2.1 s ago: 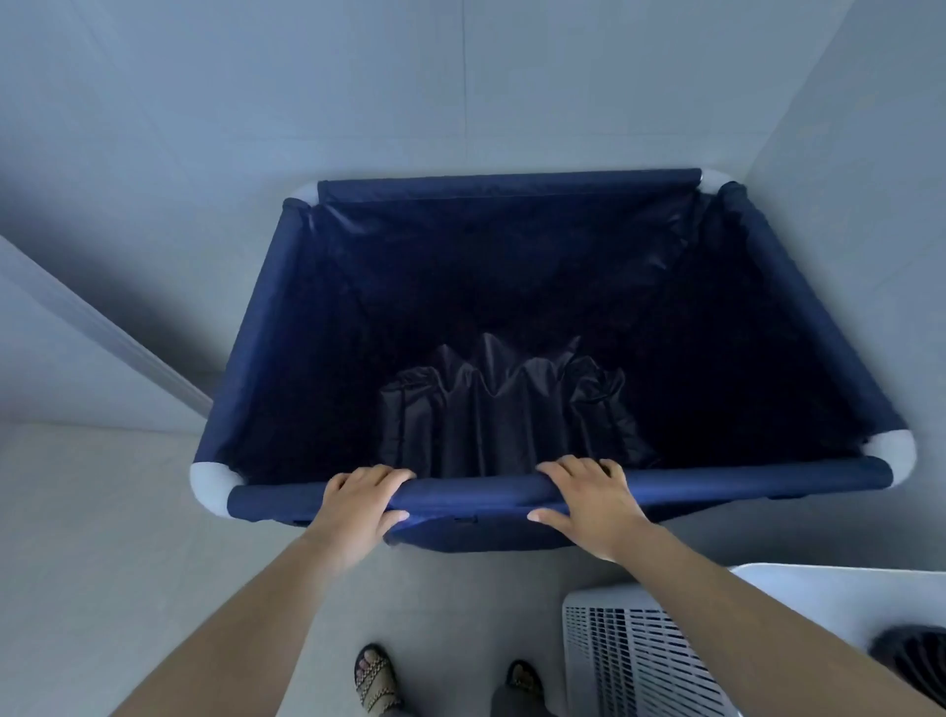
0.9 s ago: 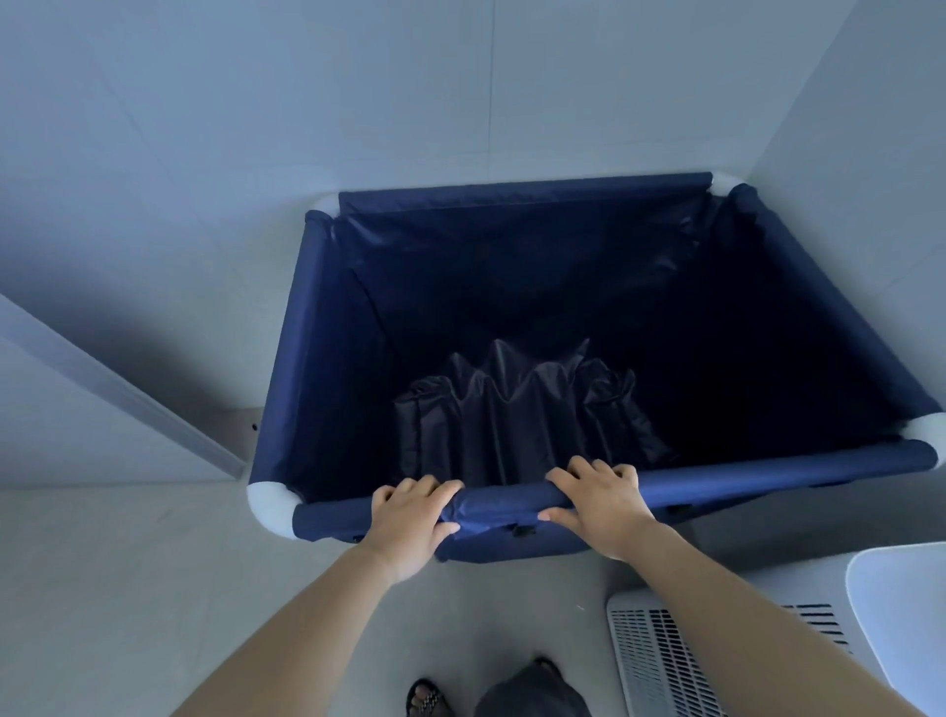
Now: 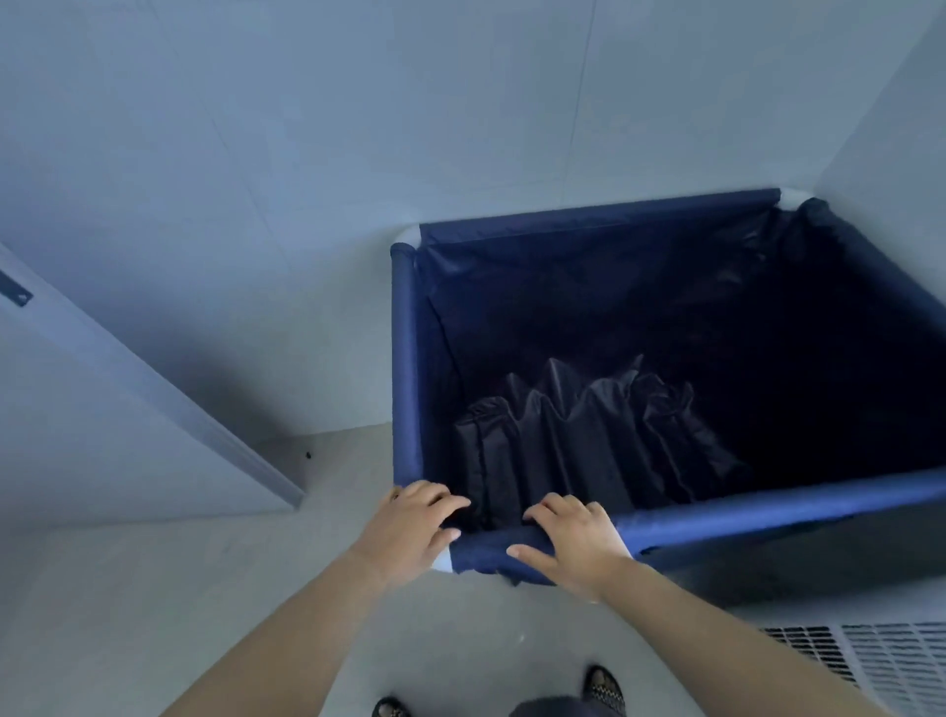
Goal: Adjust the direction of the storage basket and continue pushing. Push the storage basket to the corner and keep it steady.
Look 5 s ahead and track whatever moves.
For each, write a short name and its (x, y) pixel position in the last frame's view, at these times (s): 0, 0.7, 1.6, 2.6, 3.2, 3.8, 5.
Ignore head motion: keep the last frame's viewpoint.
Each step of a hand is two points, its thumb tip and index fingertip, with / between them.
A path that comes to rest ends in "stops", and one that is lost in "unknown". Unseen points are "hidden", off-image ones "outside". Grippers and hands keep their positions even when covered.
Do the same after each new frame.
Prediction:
navy fabric storage basket cart: (636, 384) (584, 371) (544, 327) (534, 305) (533, 306) (529, 308) (541, 314)
left hand: (454, 522)/(467, 491) (396, 451)/(420, 434) (399, 371)/(429, 364) (400, 345)/(425, 345) (403, 348)/(427, 345) (405, 350)/(430, 347) (419, 344)/(447, 343)
right hand: (510, 544)/(526, 515) (452, 471)/(470, 479) (394, 421)/(420, 441) (400, 417)/(425, 446) (400, 416)/(426, 443) (402, 418)/(427, 446) (419, 418)/(448, 429)

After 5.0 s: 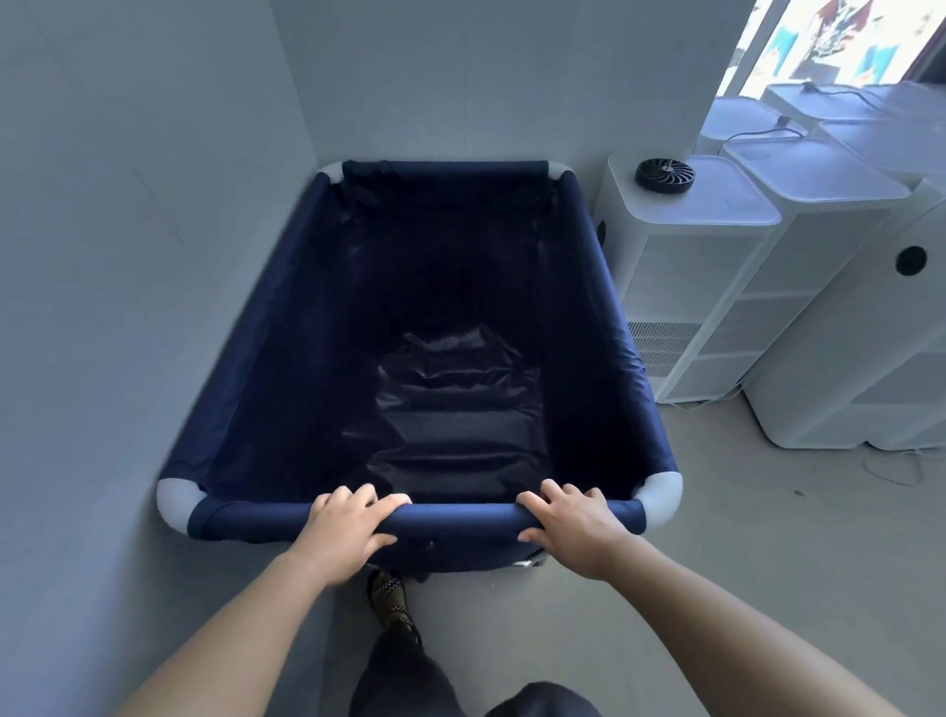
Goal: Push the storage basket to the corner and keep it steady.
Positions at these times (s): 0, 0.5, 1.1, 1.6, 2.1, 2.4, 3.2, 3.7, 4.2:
navy fabric storage basket cart: (439, 355) (437, 358) (443, 369) (445, 357) (452, 345) (454, 346) (446, 349) (446, 334) (448, 337)
left hand: (396, 525)/(406, 486) (396, 520)/(406, 480) (395, 519)/(402, 480) (393, 517)/(402, 484) (400, 507)/(407, 473) (395, 511)/(403, 477) (394, 509)/(403, 478) (395, 505)/(403, 472) (393, 501)/(403, 469)
right hand: (517, 528)/(525, 499) (515, 522)/(523, 493) (515, 523)/(522, 494) (515, 522)/(522, 494) (518, 508)/(524, 482) (512, 513)/(521, 487) (513, 512)/(517, 485) (511, 506)/(516, 480) (510, 501)/(517, 478)

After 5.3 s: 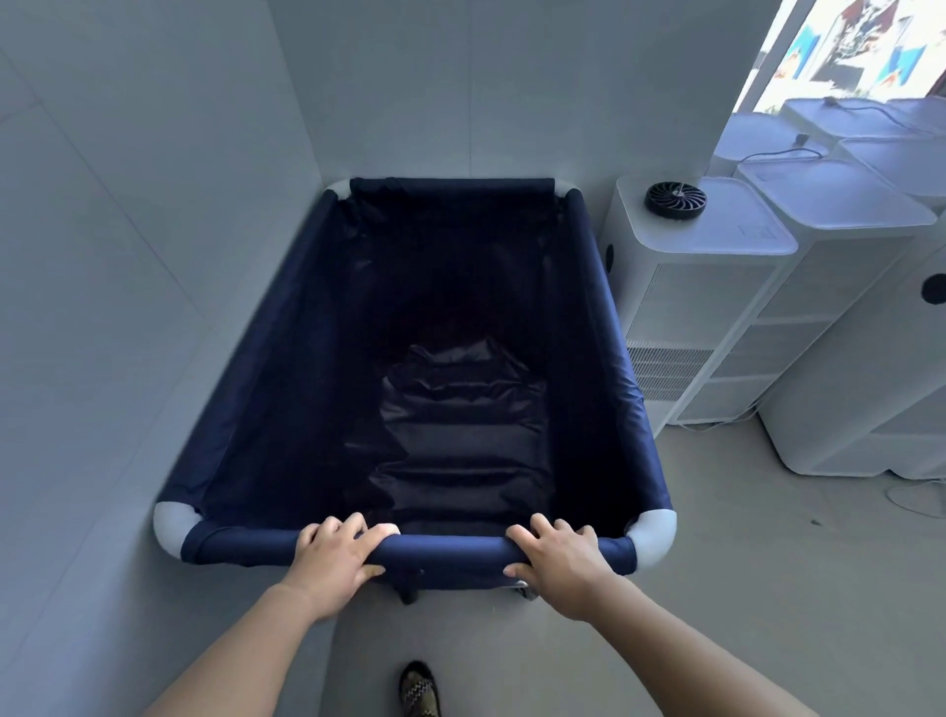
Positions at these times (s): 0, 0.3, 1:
navy fabric storage basket cart: (438, 375) (429, 377) (462, 389)
left hand: (384, 558)/(394, 521) (389, 556)/(399, 524) (469, 495)/(463, 465)
right hand: (504, 560)/(515, 532) (503, 558)/(515, 534) (519, 496)/(528, 473)

